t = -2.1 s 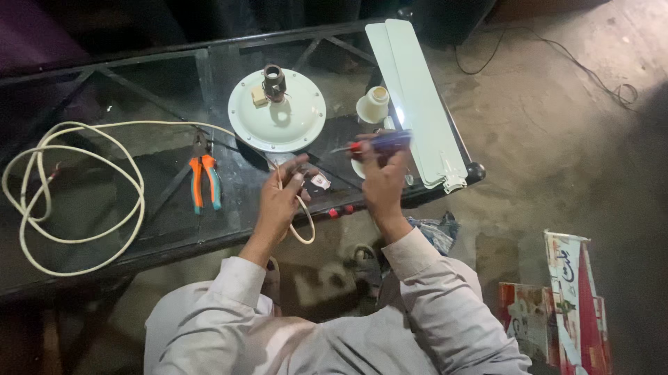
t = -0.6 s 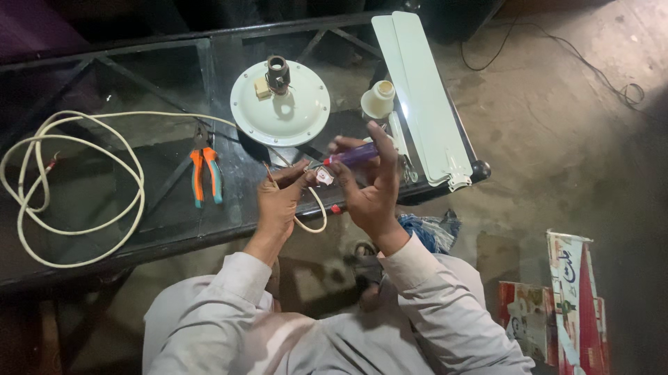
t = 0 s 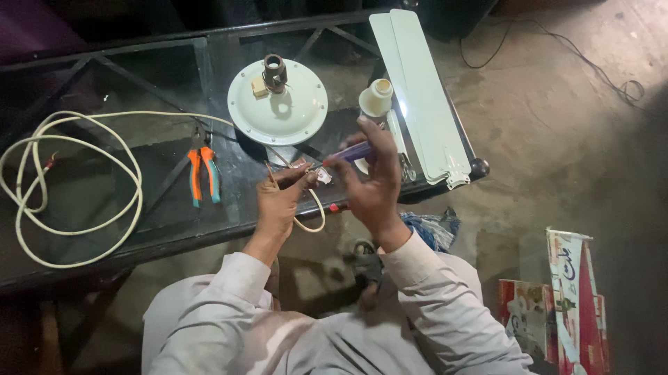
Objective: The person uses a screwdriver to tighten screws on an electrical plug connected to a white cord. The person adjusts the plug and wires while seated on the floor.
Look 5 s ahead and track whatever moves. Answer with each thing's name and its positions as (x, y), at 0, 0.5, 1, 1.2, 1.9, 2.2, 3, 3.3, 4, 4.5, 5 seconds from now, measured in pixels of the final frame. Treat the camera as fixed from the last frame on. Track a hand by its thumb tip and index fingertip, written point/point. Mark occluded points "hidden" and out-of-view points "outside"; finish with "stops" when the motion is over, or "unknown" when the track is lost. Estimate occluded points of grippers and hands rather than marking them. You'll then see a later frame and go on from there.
left hand: (314, 174)/(311, 163) (313, 174)/(311, 163) (313, 174)/(310, 163) (313, 173)/(309, 161) (309, 171)/(306, 159) (310, 173)/(306, 160) (310, 172)/(307, 161) (310, 173)/(307, 161) (301, 167)/(299, 154) (304, 165)/(303, 154) (305, 166)/(306, 154)
right hand: (329, 160)/(362, 118) (332, 167)/(352, 131) (333, 160)/(364, 113) (332, 164)/(361, 121) (332, 168)/(357, 122) (332, 160)/(359, 113) (327, 168)/(352, 121) (335, 165)/(365, 113) (352, 152)/(382, 119) (340, 158)/(371, 132) (338, 158)/(369, 134)

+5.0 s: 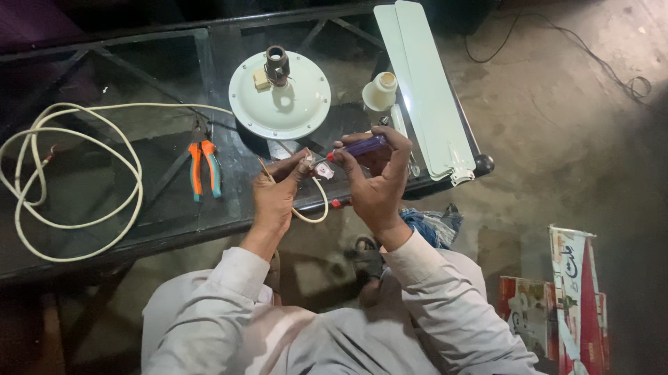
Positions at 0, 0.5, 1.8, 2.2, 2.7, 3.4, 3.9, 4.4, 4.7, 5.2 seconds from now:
purple-handled screwdriver: (354, 149) (351, 152) (354, 150) (353, 150) (351, 151) (353, 153) (353, 154) (347, 151) (346, 153) (342, 156)
right hand: (341, 154)/(373, 130) (338, 155)/(363, 116) (336, 152)/(373, 109) (335, 153)/(370, 110) (328, 159)/(361, 112) (336, 153)/(371, 113) (334, 156)/(367, 115) (329, 158)/(356, 113) (334, 159)/(349, 112) (338, 158)/(341, 117)

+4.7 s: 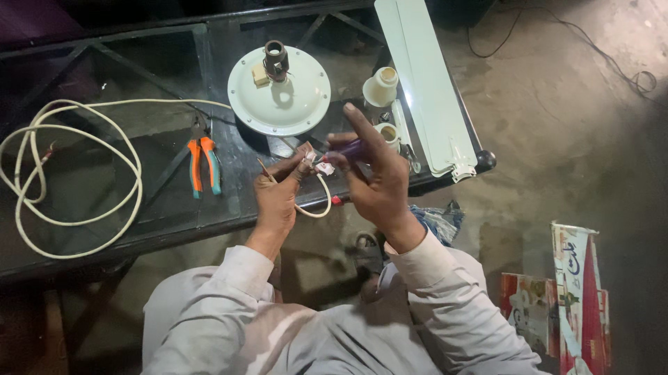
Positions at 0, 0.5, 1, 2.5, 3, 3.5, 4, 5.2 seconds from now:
purple-handled screwdriver: (348, 151) (343, 154) (342, 154) (348, 151) (349, 151) (346, 148) (346, 151) (318, 198)
small two-pin plug insert: (311, 156) (310, 156) (311, 156) (310, 157) (311, 156) (311, 156) (311, 156) (282, 155)
left hand: (309, 162)/(307, 150) (308, 163)/(305, 150) (308, 162)/(306, 152) (308, 161)/(306, 149) (308, 163)/(306, 151) (310, 162)/(307, 149) (308, 161)/(308, 150) (274, 149)/(271, 143)
right hand: (335, 157)/(350, 109) (339, 156)/(342, 114) (328, 165)/(340, 122) (336, 156)/(353, 106) (341, 160)/(358, 107) (338, 157)/(349, 108) (338, 161)/(346, 116) (304, 209)/(295, 188)

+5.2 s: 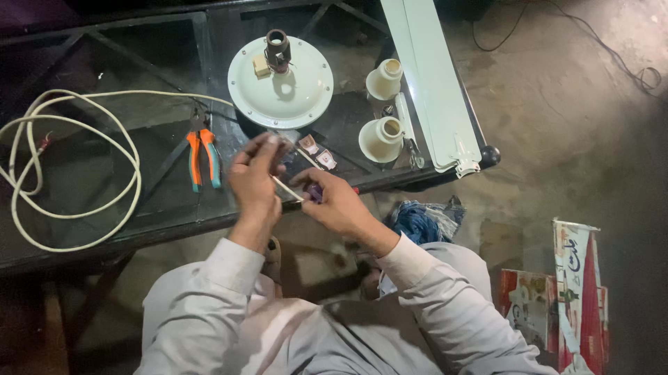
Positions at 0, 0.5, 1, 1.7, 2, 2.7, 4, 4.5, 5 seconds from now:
purple-handled screwdriver: (316, 193) (343, 173) (351, 164) (348, 171) (346, 173) (344, 171) (346, 166) stops
small two-pin plug insert: (280, 148) (293, 155) (304, 157) (305, 157) (303, 158) (309, 164) stops
left hand: (272, 142)/(269, 135) (280, 153)/(277, 152) (298, 163)/(295, 160) (303, 166)/(293, 161) (305, 168)/(291, 159) (299, 162)/(307, 155) (307, 164)/(307, 158) (304, 160)/(304, 155) (305, 159)/(305, 155)
right hand: (302, 204)/(293, 182) (320, 174)/(315, 154) (327, 161)/(324, 135) (322, 167)/(321, 162) (319, 169)/(319, 170) (322, 168)/(321, 170) (323, 160)/(321, 163) stops

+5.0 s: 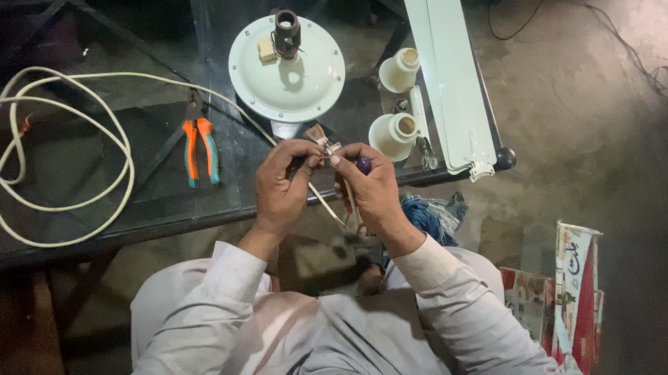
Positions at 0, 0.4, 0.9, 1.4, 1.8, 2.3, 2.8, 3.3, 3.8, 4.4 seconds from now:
left hand: (318, 157)/(318, 152) (309, 154)/(318, 140) (304, 158)/(313, 137) (309, 158)/(318, 141) (312, 159)/(322, 142) (318, 160)/(323, 142) (316, 159)/(317, 138) (317, 163)/(322, 141) (317, 163)/(322, 141) (316, 155)/(305, 124)

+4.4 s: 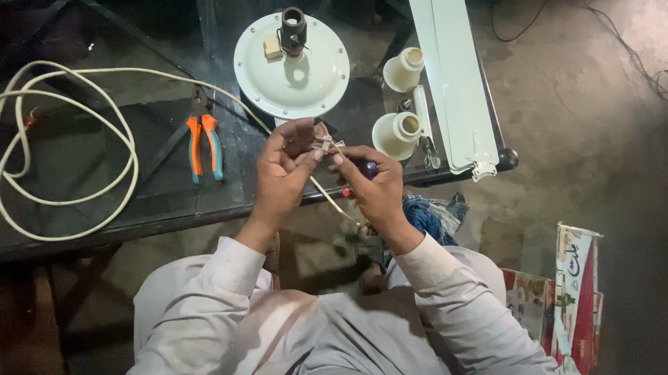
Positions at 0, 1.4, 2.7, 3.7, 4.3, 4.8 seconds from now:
purple-handled screwdriver: (367, 170) (364, 161) (374, 128) (362, 139) (368, 129) (355, 135)
small two-pin plug insert: (324, 146) (321, 131) (337, 137) stops
left hand: (320, 153)/(309, 122) (321, 142)/(313, 117) (336, 151)/(331, 126) (340, 151)/(336, 126) stops
right hand: (340, 159)/(336, 154) (338, 152)/(343, 148) (353, 137)/(388, 108) (333, 147)/(380, 98) (342, 141)/(372, 94) (342, 141)/(358, 97)

